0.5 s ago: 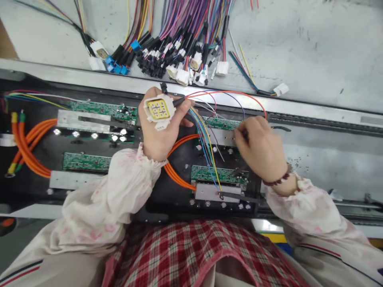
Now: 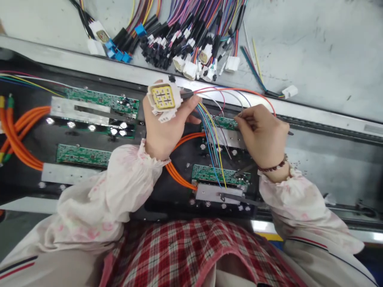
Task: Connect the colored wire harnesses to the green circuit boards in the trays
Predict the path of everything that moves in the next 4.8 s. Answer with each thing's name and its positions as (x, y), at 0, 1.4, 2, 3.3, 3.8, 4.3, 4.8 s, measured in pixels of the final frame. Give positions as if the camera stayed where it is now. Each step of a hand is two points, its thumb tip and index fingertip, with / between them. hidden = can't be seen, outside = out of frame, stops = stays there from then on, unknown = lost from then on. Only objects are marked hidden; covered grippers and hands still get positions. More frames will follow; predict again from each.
multicolored wire harness with white and yellow connector: (164, 99) (166, 107) (163, 99) (155, 102) (157, 101) (151, 102) (159, 99)
left hand: (207, 101)/(178, 100) (202, 101)/(177, 98) (199, 101)/(173, 92) unknown
right hand: (238, 120)/(239, 120) (249, 122)/(249, 122) (241, 126)/(236, 128) (242, 134)/(243, 136) (257, 125)/(256, 125) (255, 125)/(256, 124) (249, 125)/(247, 124)

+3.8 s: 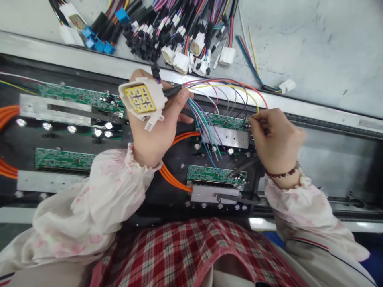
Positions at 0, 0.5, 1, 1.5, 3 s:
multicolored wire harness with white and yellow connector: (144, 99) (137, 99) (145, 97) (144, 100) (162, 99)
left hand: (193, 97)/(163, 90) (191, 99)/(158, 90) (193, 93)/(162, 90) (193, 92)/(163, 91) (193, 97)/(162, 101)
right hand: (253, 123)/(252, 123) (251, 123)/(253, 122) (245, 123)/(243, 122) (232, 120)/(231, 120) (230, 114)/(231, 116)

